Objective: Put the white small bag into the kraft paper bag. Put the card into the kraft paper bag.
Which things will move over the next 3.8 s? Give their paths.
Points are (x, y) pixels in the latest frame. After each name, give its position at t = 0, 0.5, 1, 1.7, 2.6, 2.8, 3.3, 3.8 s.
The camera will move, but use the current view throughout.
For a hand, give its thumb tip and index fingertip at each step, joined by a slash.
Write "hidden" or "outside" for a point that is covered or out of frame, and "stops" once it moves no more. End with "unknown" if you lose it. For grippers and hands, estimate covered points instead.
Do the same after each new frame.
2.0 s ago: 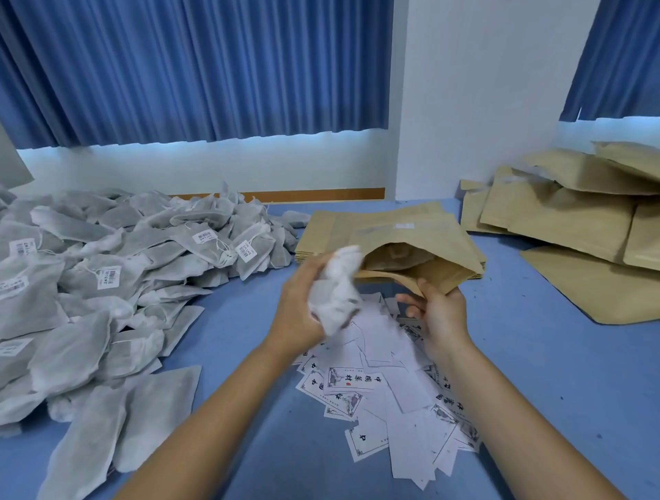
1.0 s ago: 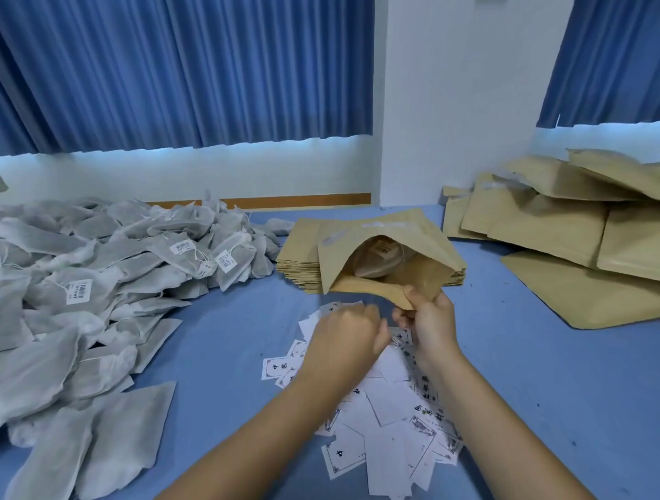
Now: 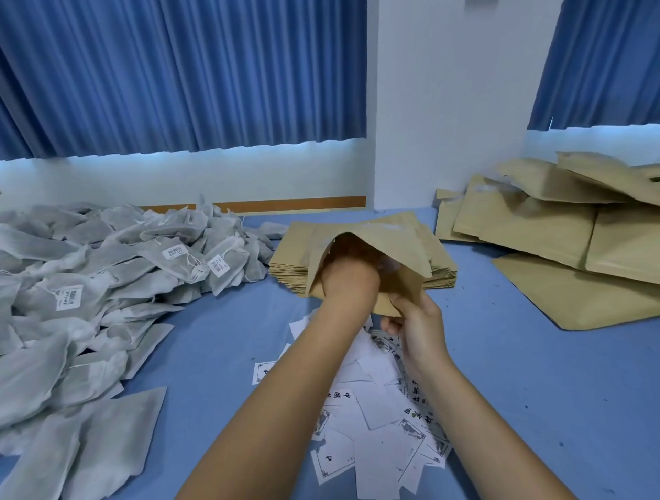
kraft paper bag: (369, 260) (380, 262) (371, 264) (372, 270) (353, 285) (349, 287) (342, 288) (344, 288)
white printed card: hidden (386, 290) (372, 274) hidden hidden hidden hidden hidden
left hand: (357, 280)/(361, 266) (363, 293)/(369, 303) (361, 302)/(358, 282) (374, 349)/(381, 337) (343, 313)/(342, 313) (344, 312)/(343, 313) (335, 310)/(330, 309) (336, 312)/(327, 306)
right hand: (392, 299)/(389, 289) (399, 295)/(398, 294) (390, 303)/(389, 298) (412, 276)/(382, 276) (396, 298)/(391, 306) (401, 302)/(401, 311) (388, 304)/(393, 320) (377, 308)/(383, 311)

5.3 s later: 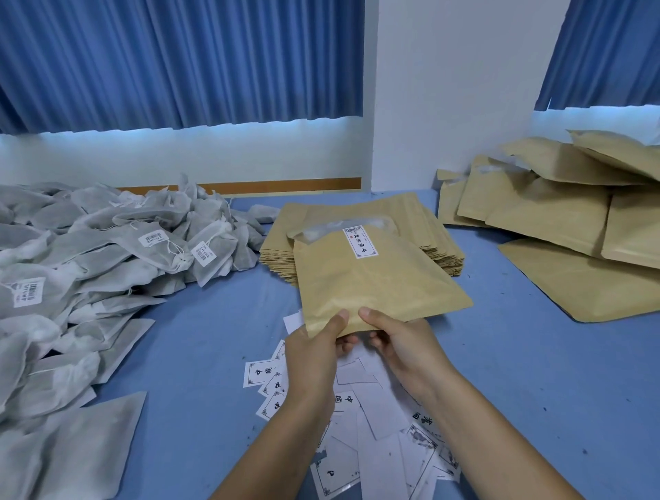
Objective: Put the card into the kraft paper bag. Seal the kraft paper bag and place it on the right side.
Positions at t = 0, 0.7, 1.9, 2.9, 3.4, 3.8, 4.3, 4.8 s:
kraft paper bag: (371, 276) (371, 276) (416, 238) outside outside hidden hidden hidden
small white sachets with barcode tag: (209, 253) (209, 253) (209, 253) (209, 253) (209, 253) (209, 253) (203, 260) (195, 288)
left hand: (344, 314)/(346, 316) (338, 305)/(344, 310) (356, 270)/(376, 259) outside (498, 270)/(495, 258) (282, 279)/(272, 273) (139, 362)/(117, 351) (117, 277)/(89, 251)
right hand: (358, 314)/(363, 314) (385, 296)/(391, 287) (520, 289)/(507, 292) outside (478, 272)/(469, 268) (285, 284)/(271, 280) (190, 277)/(211, 240) (187, 294)/(204, 251)

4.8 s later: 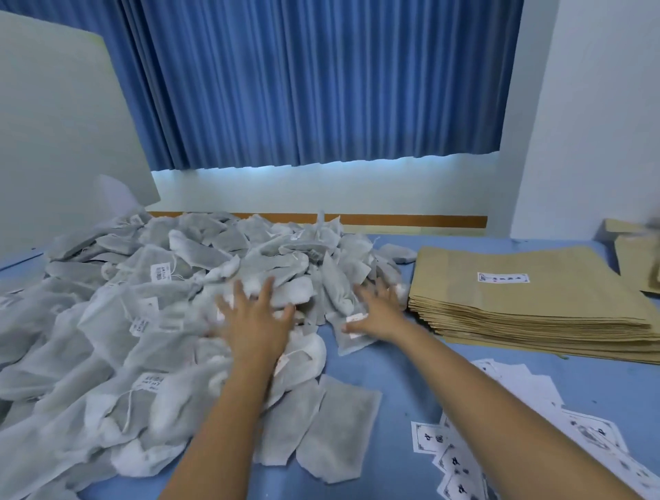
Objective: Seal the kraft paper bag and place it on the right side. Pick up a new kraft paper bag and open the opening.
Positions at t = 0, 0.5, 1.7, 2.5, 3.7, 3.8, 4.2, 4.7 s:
kraft paper bag: (516, 280) (516, 280) (535, 345) (550, 333) (531, 325) (522, 328) (570, 341) (583, 345)
small white sachets with barcode tag: (351, 326) (381, 364) (471, 404) (471, 404) (471, 404) (471, 404) (471, 404) (446, 345)
left hand: (290, 305)/(270, 279) (337, 332)/(322, 315) (440, 360)/(480, 336) (559, 404)/(553, 373) (518, 380)/(529, 383) (480, 349)/(491, 350) (446, 299)/(430, 279) (429, 348)/(393, 327)
right hand: (340, 329)/(352, 288) (363, 337)/(368, 353) (596, 357)/(580, 342) (555, 395)/(539, 370) (542, 384)/(523, 370) (550, 396)/(526, 376) (593, 392)/(583, 406) (590, 396)/(583, 385)

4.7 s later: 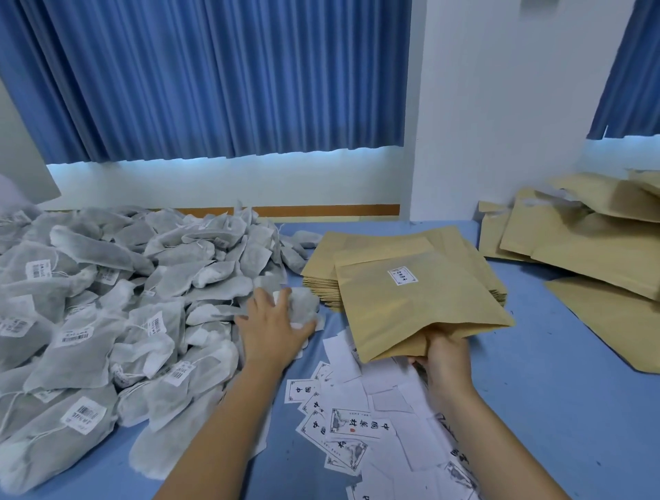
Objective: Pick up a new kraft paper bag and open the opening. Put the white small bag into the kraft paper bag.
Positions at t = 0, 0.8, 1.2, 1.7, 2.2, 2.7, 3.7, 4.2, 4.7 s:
kraft paper bag: (415, 299) (411, 291) (430, 286) (436, 274) (442, 261) (413, 260) (377, 286) (364, 284) (373, 284)
small white sachets with barcode tag: (292, 307) (296, 298) (354, 268) (444, 309) (428, 298) (433, 306) (379, 302) (354, 300) (353, 307)
small white sachets: (221, 423) (221, 423) (221, 423) (221, 423) (221, 423) (221, 423) (221, 423) (221, 423) (250, 413)
left hand: (313, 318)/(284, 303) (305, 316)/(287, 304) (341, 298)/(354, 284) (430, 310)/(420, 325) (419, 305)/(407, 309) (409, 261)/(407, 273) (379, 303)/(371, 299) (250, 354)/(238, 346) (284, 380)/(239, 341)
right hand: (423, 339)/(410, 330) (412, 317)/(400, 320) (421, 315)/(406, 315) unknown

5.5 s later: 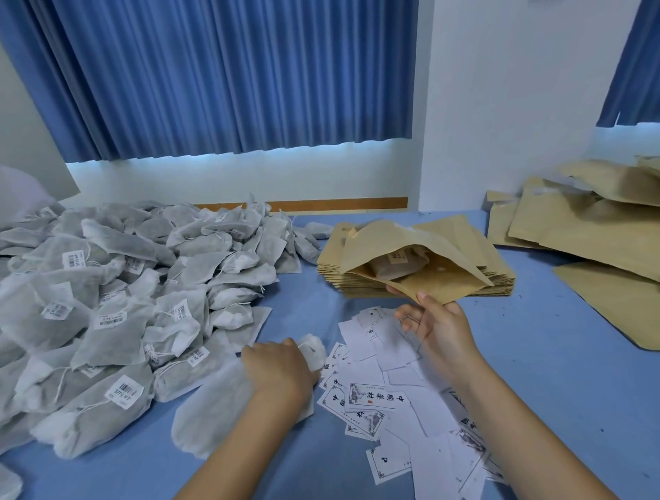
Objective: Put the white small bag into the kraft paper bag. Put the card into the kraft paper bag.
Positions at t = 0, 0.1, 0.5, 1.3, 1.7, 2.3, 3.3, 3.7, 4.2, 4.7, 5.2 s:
kraft paper bag: (410, 262) (413, 261) (404, 259) (425, 253) (427, 262) (437, 263) (417, 264) (435, 265) (408, 269) (387, 274) (382, 277)
small white sachets: (307, 363) (311, 353) (430, 320) (428, 253) (424, 259) (434, 266) hidden hidden hidden hidden hidden
white printed card: hidden hidden hidden hidden hidden (403, 319) (416, 285) (421, 272) hidden hidden hidden
left hand: (311, 360)/(285, 345) (306, 348)/(287, 327) (423, 315)/(422, 287) (390, 298)/(415, 271) (402, 302)/(420, 295) (399, 326)/(395, 330) (431, 253)/(423, 252) (396, 264)/(410, 244) (414, 321)/(413, 324) (373, 299)/(369, 295) (369, 305)/(364, 301)
right hand: (418, 292)/(403, 286) (419, 292)/(399, 291) (406, 318)/(402, 310) (434, 290)/(415, 285) (436, 291)/(424, 286) (445, 294)/(438, 291) (429, 303)/(420, 289) (434, 300)/(432, 295) (434, 291)/(415, 290) (419, 297)/(414, 303) (444, 305)/(449, 316)

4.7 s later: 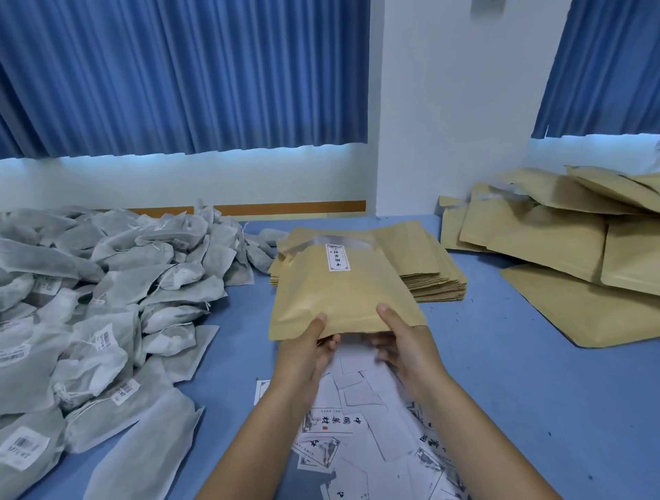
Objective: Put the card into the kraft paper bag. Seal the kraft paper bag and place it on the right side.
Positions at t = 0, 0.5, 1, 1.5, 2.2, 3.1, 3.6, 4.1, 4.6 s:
kraft paper bag: (342, 286) (337, 288) (342, 288) (349, 291) (352, 294) (377, 291) (429, 262) (608, 200) (610, 160)
left hand: (328, 313)/(324, 308) (324, 319)/(319, 315) (329, 320)/(320, 312) (338, 323)/(327, 307) (343, 326)/(336, 317) (336, 323)/(342, 332) (373, 284)/(385, 288) (546, 221)/(544, 218) (511, 276)/(516, 276)
right hand: (375, 308)/(371, 315) (401, 315)/(405, 327) (388, 314)/(390, 323) (372, 325)/(376, 322) (354, 332)/(358, 330) (368, 319)/(371, 312) (461, 294)/(454, 285) (625, 241)/(627, 236) (512, 276)/(507, 267)

